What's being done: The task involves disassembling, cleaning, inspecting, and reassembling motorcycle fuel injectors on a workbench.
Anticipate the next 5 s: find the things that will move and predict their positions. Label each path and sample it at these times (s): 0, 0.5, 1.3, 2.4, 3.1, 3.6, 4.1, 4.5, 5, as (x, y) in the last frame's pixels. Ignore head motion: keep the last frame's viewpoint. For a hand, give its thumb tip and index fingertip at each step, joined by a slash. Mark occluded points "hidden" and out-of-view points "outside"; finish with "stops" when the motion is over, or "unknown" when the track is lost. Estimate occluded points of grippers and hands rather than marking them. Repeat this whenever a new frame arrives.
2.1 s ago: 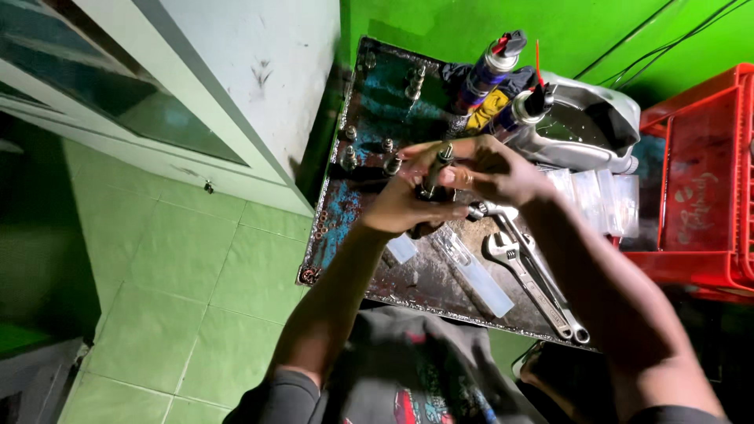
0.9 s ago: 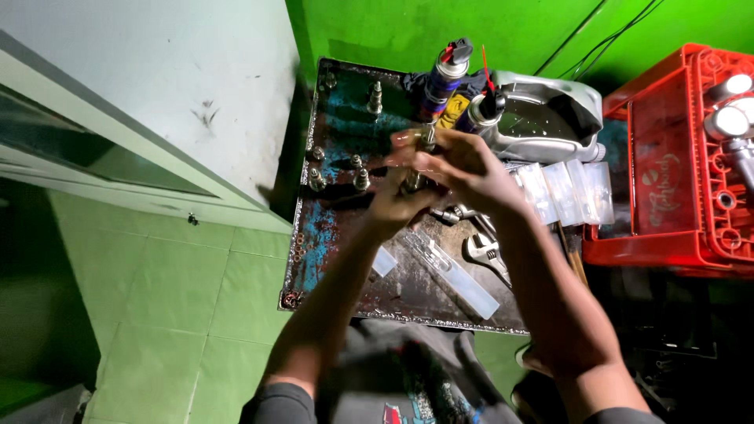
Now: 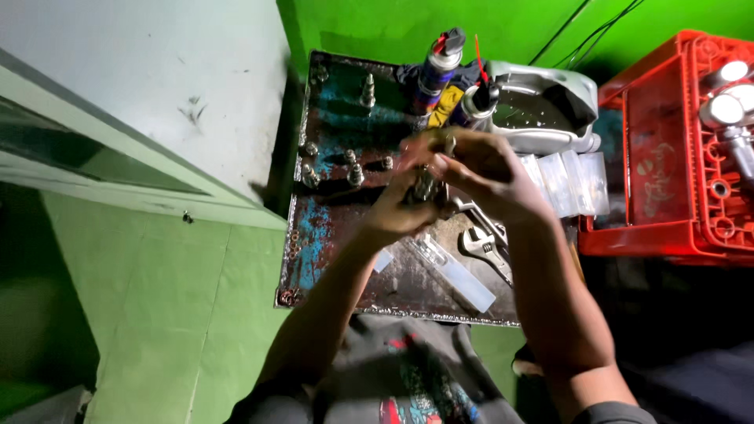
metal fuel injector: (432, 172) (433, 175) (454, 206) (457, 192) (447, 196) (448, 185) (458, 194) stops
left hand: (458, 196)/(447, 199) (452, 192)/(447, 200) (467, 250)/(448, 248) (463, 220)/(440, 228) (468, 227)/(455, 228) (454, 203)/(443, 209) (451, 213)/(438, 216) (457, 225)/(431, 227) (457, 228)/(450, 228)
right hand: (424, 161)/(414, 150) (429, 166)/(432, 151) (446, 200)/(422, 200) (508, 138)/(453, 168) (489, 142)/(447, 168) (518, 141)/(459, 161) (511, 152)/(460, 179) (530, 158)/(457, 180) (526, 153)/(456, 182)

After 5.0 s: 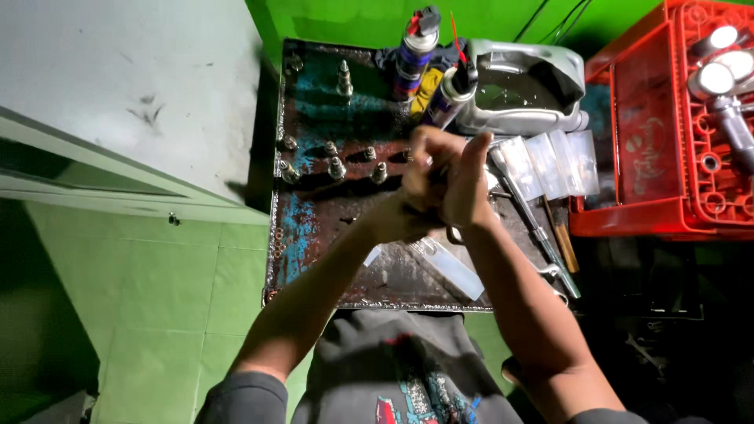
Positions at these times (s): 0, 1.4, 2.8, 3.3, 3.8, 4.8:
metal fuel injector: (434, 185) (405, 178) (392, 171) (413, 182) (424, 200) (410, 204)
left hand: (439, 217)/(432, 218) (412, 211)/(403, 213) (423, 181)/(409, 188) (443, 213)/(422, 223) (449, 232)/(428, 239) (434, 226)/(417, 232)
right hand: (496, 137)/(428, 172) (459, 118)/(405, 163) (391, 155)/(390, 143) (409, 170)/(400, 154) (427, 184)/(406, 183) (407, 191)/(399, 191)

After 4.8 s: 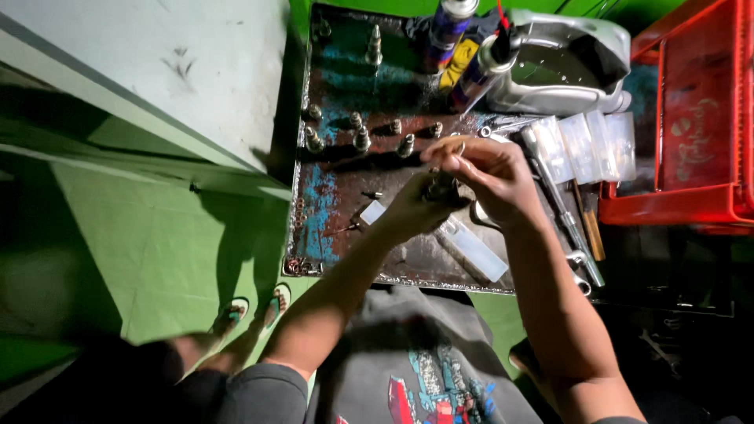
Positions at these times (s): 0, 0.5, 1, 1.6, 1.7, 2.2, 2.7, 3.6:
metal fuel injector: (444, 175) (419, 200) (425, 213) (423, 178) (407, 155) (323, 47) (320, 43) (328, 57)
left hand: (465, 201)/(447, 207) (445, 220)/(444, 184) (439, 230)/(437, 216) (438, 191)/(431, 182) (430, 162)/(418, 149) (330, 61)/(332, 52) (329, 58)/(316, 39) (378, 204)/(384, 196)
right hand: (443, 160)/(435, 160) (422, 193)/(410, 190) (422, 197)/(403, 189) (450, 143)/(443, 138) (463, 163)/(463, 145) (454, 228)/(456, 230) (453, 233)/(454, 237) (462, 231)/(467, 229)

